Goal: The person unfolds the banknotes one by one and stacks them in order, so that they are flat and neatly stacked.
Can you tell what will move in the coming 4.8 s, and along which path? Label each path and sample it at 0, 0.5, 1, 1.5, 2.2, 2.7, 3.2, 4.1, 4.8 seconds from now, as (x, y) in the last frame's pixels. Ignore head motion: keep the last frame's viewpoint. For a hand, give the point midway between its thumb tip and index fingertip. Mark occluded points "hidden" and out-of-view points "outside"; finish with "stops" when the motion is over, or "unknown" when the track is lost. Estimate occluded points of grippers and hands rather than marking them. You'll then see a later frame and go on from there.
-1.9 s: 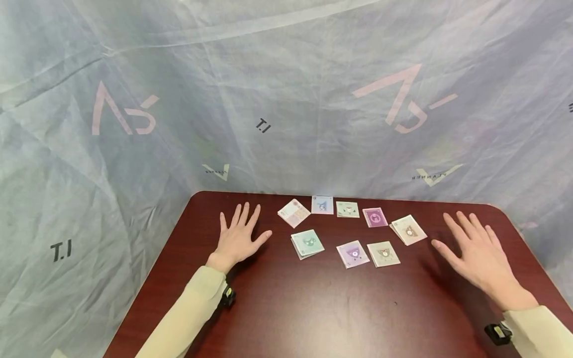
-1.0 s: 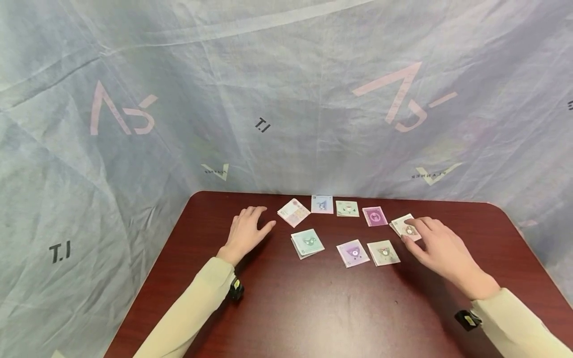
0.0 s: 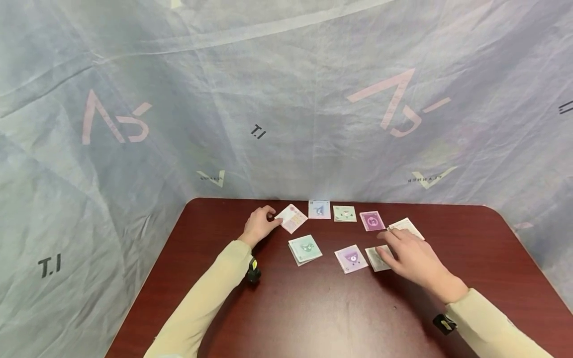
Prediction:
pink 100 banknote: (291, 218) (291, 217) (290, 215) (287, 215) (283, 212) (290, 211) (308, 223) (342, 258) (349, 266)
left hand: (279, 217) (280, 219) (276, 217) (272, 220) (271, 219) (276, 220) (293, 234) (322, 265) (322, 268)
right hand: (380, 245) (376, 249) (380, 249) (384, 250) (389, 252) (389, 251) (387, 251) (367, 254) (375, 265)

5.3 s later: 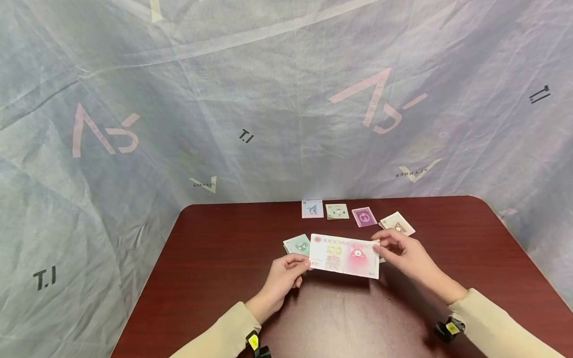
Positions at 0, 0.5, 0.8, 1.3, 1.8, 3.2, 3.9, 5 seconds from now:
pink 100 banknote: (344, 256) (341, 252) (340, 254) (341, 261) (340, 273) (342, 292) stops
left hand: (311, 265) (309, 262) (309, 265) (307, 258) (311, 275) (314, 296) (314, 296) (298, 255)
right hand: (376, 246) (372, 254) (371, 257) (371, 262) (370, 274) (369, 293) stops

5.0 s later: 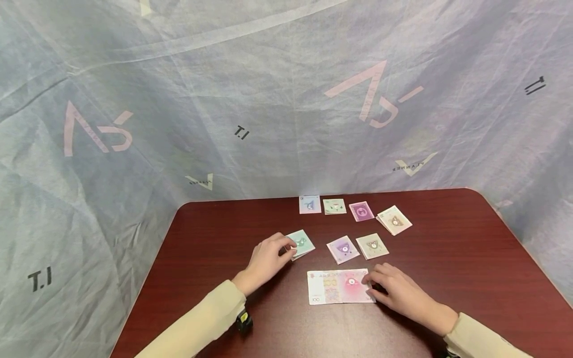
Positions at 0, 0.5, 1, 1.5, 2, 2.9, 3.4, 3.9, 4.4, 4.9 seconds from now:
left hand: (297, 251) (296, 237) (296, 238) (298, 237) (297, 238) (294, 238) (288, 241) (289, 239) (285, 238) (283, 238)

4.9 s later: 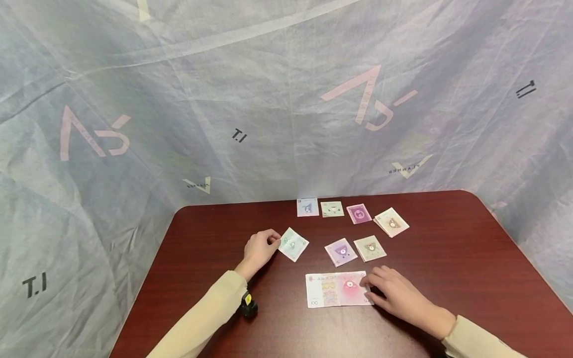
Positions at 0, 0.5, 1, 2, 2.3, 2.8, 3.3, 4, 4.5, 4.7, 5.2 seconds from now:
green 50 banknote: (293, 244) (294, 244) (305, 248) (334, 261) (335, 261) (335, 259) (336, 258) (339, 257) (342, 261) (341, 258) (341, 268)
left hand: (281, 241) (282, 244) (291, 252) (321, 269) (323, 270) (324, 269) (324, 269) (316, 259) (321, 254) (318, 255) (310, 266)
right hand: (365, 290) (365, 291) (365, 290) (350, 257) (353, 256) (351, 259) (351, 257) (358, 253) (360, 254) (366, 253) (371, 262)

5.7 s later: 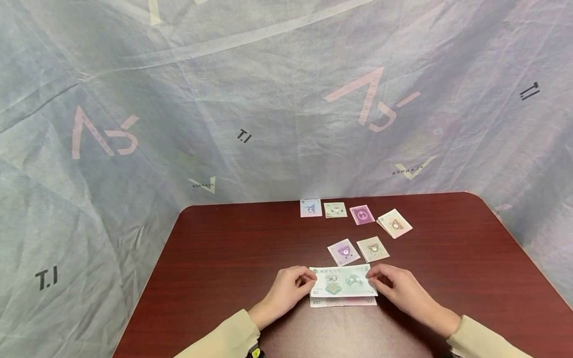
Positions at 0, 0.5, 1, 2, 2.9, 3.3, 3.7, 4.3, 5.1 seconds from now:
right hand: (370, 281) (368, 288) (367, 288) (364, 286) (367, 284) (389, 247) (399, 228) (394, 220) (403, 221)

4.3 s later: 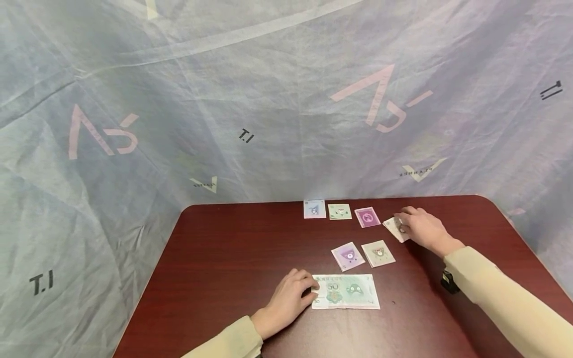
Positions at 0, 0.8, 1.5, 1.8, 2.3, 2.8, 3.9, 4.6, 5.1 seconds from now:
brown and cream banknote: (399, 228) (405, 230) (411, 233) (411, 235) (411, 236) (413, 236) (401, 232) (368, 252) (351, 260)
left hand: (319, 293) (319, 293) (319, 293) (318, 293) (318, 291) (319, 294) (319, 296) (322, 284) (335, 253)
right hand: (401, 224) (410, 225) (420, 234) (422, 233) (424, 232) (428, 232) (420, 231) (385, 248) (368, 256)

